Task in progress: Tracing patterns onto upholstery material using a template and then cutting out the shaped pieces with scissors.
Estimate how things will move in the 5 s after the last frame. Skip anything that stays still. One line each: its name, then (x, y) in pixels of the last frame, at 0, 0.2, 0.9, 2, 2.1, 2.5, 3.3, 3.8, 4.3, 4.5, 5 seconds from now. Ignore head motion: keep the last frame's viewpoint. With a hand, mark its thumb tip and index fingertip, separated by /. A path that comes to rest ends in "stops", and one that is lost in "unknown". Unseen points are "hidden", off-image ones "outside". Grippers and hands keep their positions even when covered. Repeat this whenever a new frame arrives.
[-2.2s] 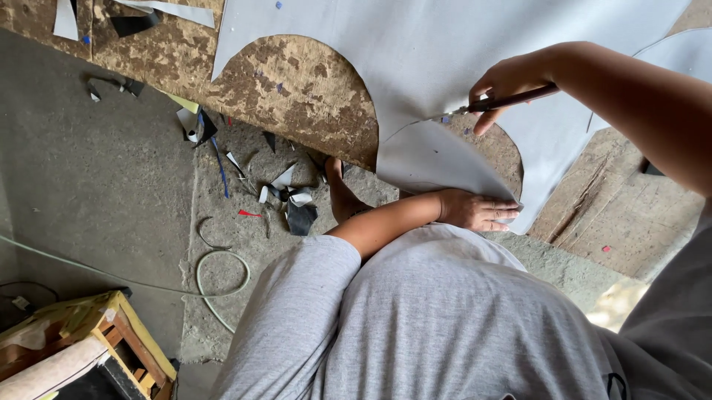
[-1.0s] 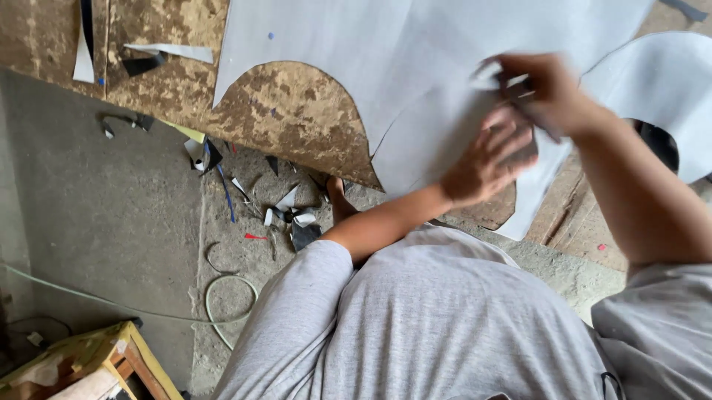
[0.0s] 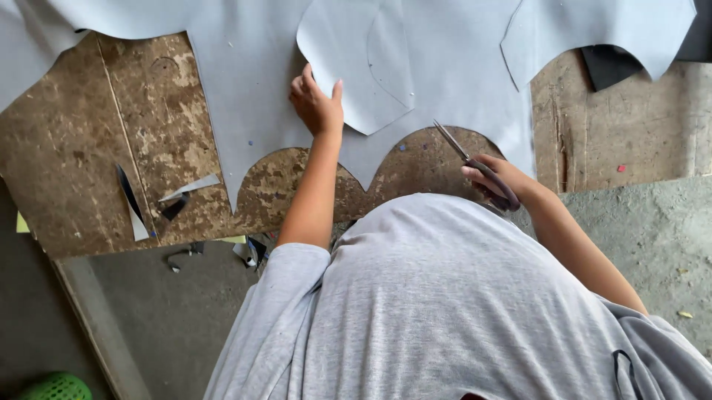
dark-handled scissors: (476, 166) (443, 161) (416, 166) (423, 160) (424, 160) (419, 156) (415, 150) (409, 149) (415, 152) (416, 152) (426, 155)
curved gray upholstery piece: (354, 61) (337, 55) (345, 76) (346, 76) (346, 74) (348, 81) (351, 93) (353, 98) (380, 98) (391, 93) (380, 77)
left hand: (338, 81)/(308, 67) (383, 112)/(374, 93) (388, 138)/(388, 136) (390, 141)/(392, 138) (390, 140)/(392, 138) (394, 146)/(396, 144) (396, 159)/(397, 157) (399, 161)/(400, 159) (370, 98)/(337, 81) (370, 98)/(359, 77) (375, 125)/(349, 95)
right hand: (460, 170)/(473, 178) (430, 156)/(440, 173) (398, 162)/(413, 176) (408, 162)/(422, 171) (409, 161)/(422, 170) (403, 156)/(416, 166) (398, 142)/(411, 158) (401, 136)/(402, 158) (402, 137)/(407, 157) (408, 138)/(409, 158) (415, 175)/(412, 155)

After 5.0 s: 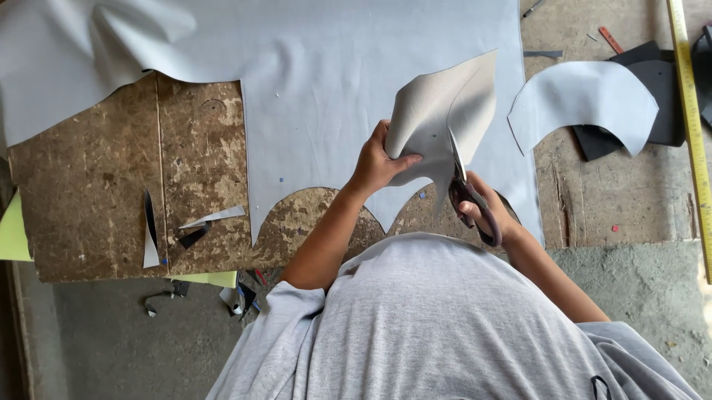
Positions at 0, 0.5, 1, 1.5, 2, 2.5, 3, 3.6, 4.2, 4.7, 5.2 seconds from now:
dark-handled scissors: (465, 189) (482, 196) (500, 202) (528, 203) (565, 201) (665, 184) outside outside (699, 245) (664, 228) (630, 223)
curved gray upholstery piece: (428, 120) (452, 127) (479, 137) (511, 156) (532, 169) (587, 186) (592, 109) (589, 111) (585, 114) (584, 117) (583, 123)
curved gray upholstery piece: (584, 94) (584, 94) (584, 94) (584, 94) (584, 94) (584, 94) hidden hidden (517, 116) (522, 110) hidden
left hand: (420, 160)/(399, 133) (442, 174)/(422, 143) (465, 189)/(447, 157) (511, 215)/(495, 175) (528, 226)/(517, 190) (572, 227)/(559, 195) (583, 90)/(583, 59) (578, 70)/(575, 67) (568, 79)/(564, 72) (570, 108)/(571, 76) (571, 115)/(584, 88)
right hand: (457, 205)/(449, 189) (468, 207)/(463, 189) (485, 208)/(481, 188) (517, 206)/(513, 174) (554, 191)/(546, 164) (666, 186)/(630, 175) outside outside outside/(674, 235) (677, 225)/(642, 219) (628, 215)/(613, 217)

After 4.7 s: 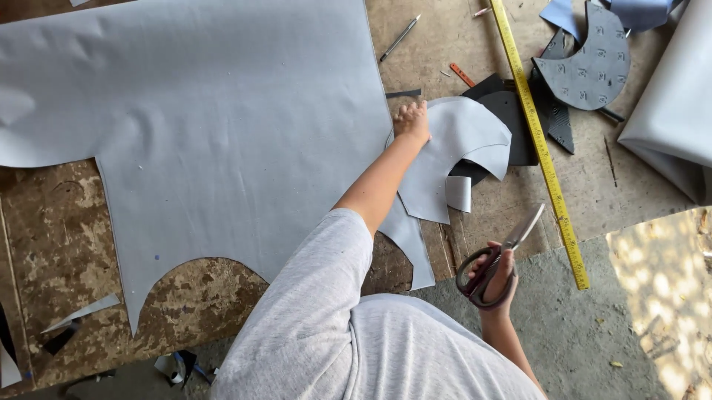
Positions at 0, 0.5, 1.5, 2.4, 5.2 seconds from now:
dark-handled scissors: (501, 253) (481, 249) (485, 216) (495, 234) (495, 234)
large gray upholstery sheet: (234, 133) (234, 133) (234, 133) (234, 133) (256, 184)
black polygonal template: (516, 122) (516, 122) (516, 122) (491, 126) (191, 215)
left hand: (429, 135)/(423, 106) (432, 142)/(438, 115) (447, 129)/(451, 97) outside (281, 252)/(263, 247)
right hand: (511, 249)/(489, 243) (481, 239)/(473, 241) (486, 213)/(498, 202) (520, 150)/(528, 153) unknown

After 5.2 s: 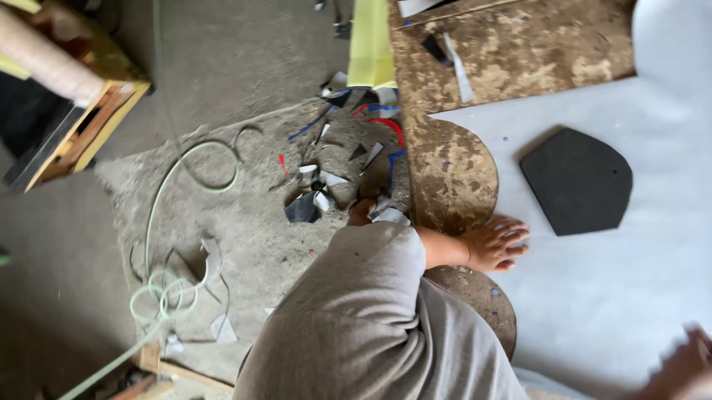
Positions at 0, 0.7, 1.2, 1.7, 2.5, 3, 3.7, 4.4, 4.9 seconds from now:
large gray upholstery sheet: (623, 267) (644, 261) (611, 243) (595, 251) stops
black polygonal template: (578, 182) (572, 165) (565, 136) (559, 122) (553, 125) (555, 126) (548, 135) (560, 132) (553, 138)
ballpoint pen: hidden (603, 211) (586, 206) (576, 178) (570, 175) (569, 170) (564, 176) (573, 178) (654, 154)
left hand: (515, 263)/(527, 248) (531, 170)/(530, 169) (550, 84)/(567, 83) (526, 98)/(542, 92) (518, 100)/(535, 94) (526, 97)/(547, 89) (520, 99)/(538, 94) (528, 150)/(564, 140) (511, 164)/(566, 148)

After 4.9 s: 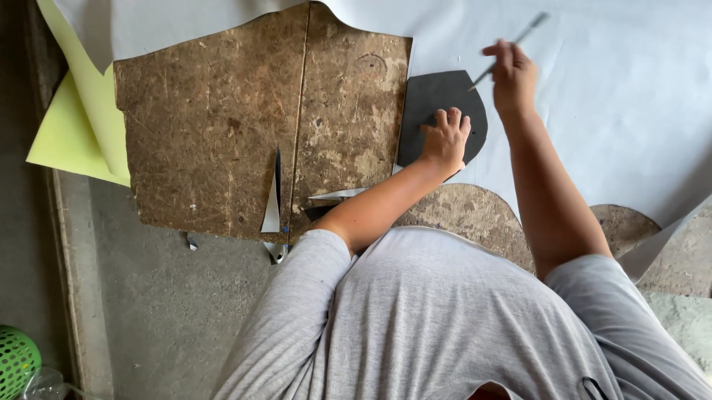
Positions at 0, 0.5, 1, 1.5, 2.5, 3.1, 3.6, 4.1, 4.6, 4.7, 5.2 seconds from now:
black polygonal template: (441, 113) (438, 117) (438, 117) (438, 117) (445, 124) (520, 135) (536, 136) (534, 137) (532, 134) (532, 135) (528, 128)
ballpoint pen: (508, 51) (439, 55) (493, 66) (466, 203) (491, 198) (584, 151) (605, 155) (600, 158) (597, 155) (596, 155) (611, 137)
left hand: (463, 167)/(467, 118) (461, 169)/(472, 115) (464, 162)/(474, 109) (453, 155)/(476, 112) (424, 120)/(444, 108) (492, 149)/(511, 119) (498, 186)/(514, 175) (504, 182)/(512, 166) (505, 183)/(511, 167) (510, 184)/(516, 168) (547, 202)/(556, 176)
right hand: (499, 46)/(483, 54) (427, 52)/(430, 66) (482, 61)/(482, 68) (456, 188)/(456, 191) (483, 186)/(477, 179) (549, 153)/(569, 142) (563, 170)/(588, 150) (559, 173)/(584, 152) (557, 173)/(580, 153) (556, 173)/(579, 153) (602, 129)/(597, 122)

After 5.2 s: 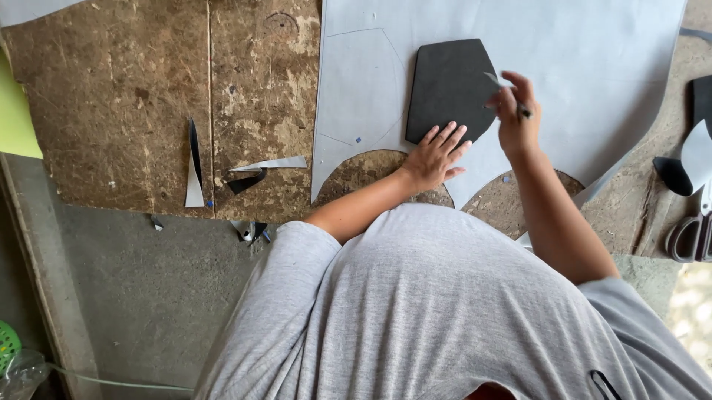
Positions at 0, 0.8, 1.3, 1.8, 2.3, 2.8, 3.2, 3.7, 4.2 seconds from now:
black polygonal template: (451, 91) (455, 92) (455, 92) (455, 92) (455, 92) (455, 92) (455, 92) (537, 133) outside
ballpoint pen: (508, 96) (436, 12) (495, 20) (518, 83) (471, 188) (444, 165) (525, 178) (615, 141) outside
left hand: (464, 168)/(472, 141) (462, 163)/(468, 141) (461, 164)/(467, 142) (463, 165)/(471, 146) (454, 142)/(467, 139) (449, 123)/(467, 127) (441, 112)/(456, 99) (495, 119)/(488, 116) (499, 175)/(506, 171)
right hand: (498, 87)/(496, 80) (422, 16)/(428, 26) (482, 17)/(484, 31) (508, 78)/(508, 80) (461, 179)/(461, 180) (432, 157)/(429, 151) (515, 161)/(508, 160) (596, 124)/(618, 133) outside

